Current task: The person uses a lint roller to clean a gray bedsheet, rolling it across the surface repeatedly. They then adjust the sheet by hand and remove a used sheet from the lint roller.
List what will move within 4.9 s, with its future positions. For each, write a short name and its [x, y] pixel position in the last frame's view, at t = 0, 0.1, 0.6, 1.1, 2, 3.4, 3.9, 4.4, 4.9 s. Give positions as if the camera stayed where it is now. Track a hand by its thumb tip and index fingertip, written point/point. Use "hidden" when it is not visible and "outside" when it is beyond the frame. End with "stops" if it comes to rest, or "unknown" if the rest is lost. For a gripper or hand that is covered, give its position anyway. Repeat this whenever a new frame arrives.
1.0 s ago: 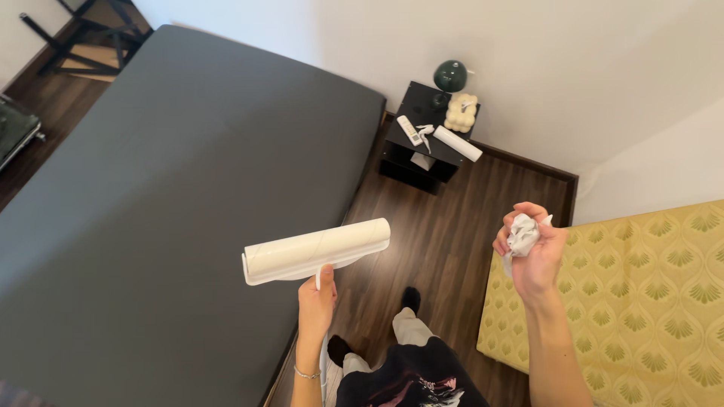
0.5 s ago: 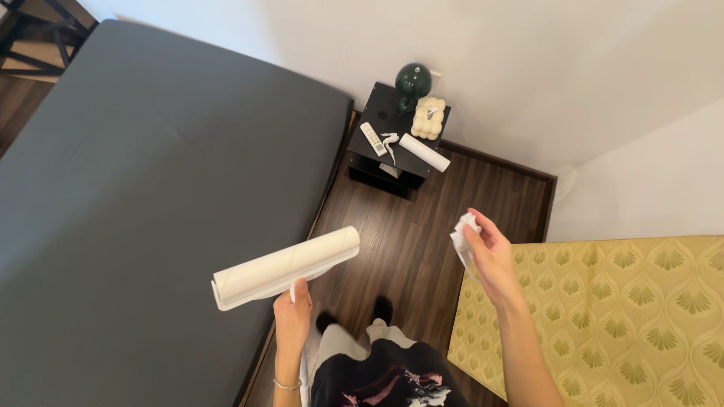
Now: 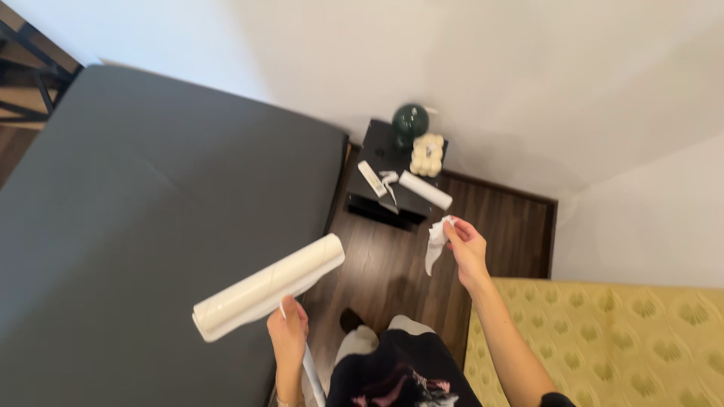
white long-handled lint roller: [270, 287] [269, 272] [284, 246] [297, 244] [255, 297] [169, 290] [230, 268] [233, 228] [257, 211]
crumpled white lint roller sheet: [438, 240] [434, 228] [402, 186] [398, 186] [391, 160] stops
left hand: [286, 296]/[302, 324] [287, 278]/[303, 306] [303, 241]/[318, 265] [312, 232]/[329, 253] [281, 286]/[293, 297] [277, 357]/[284, 342] [340, 320]/[347, 315] [379, 260]/[386, 257] [359, 231]/[364, 231]
right hand: [447, 226]/[448, 220] [441, 209]/[444, 205] [399, 170]/[405, 169] [393, 167]/[399, 164] [333, 301]/[320, 285] [329, 307]/[339, 300] [343, 294]/[343, 293] [324, 252]/[323, 242] [286, 240]/[287, 233]

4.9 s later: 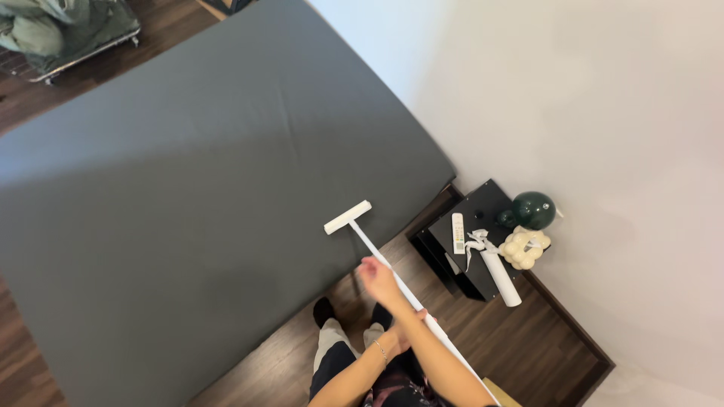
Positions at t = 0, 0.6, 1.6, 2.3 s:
white long-handled lint roller: [347, 217] [308, 162] [206, 115] [188, 83]
left hand: [428, 303]/[431, 304] [372, 219]/[378, 221] [244, 251]/[259, 242] [237, 247]/[250, 238]
right hand: [358, 266]/[361, 257] [392, 293]/[414, 265] [361, 124]/[366, 132] [301, 117]/[312, 133]

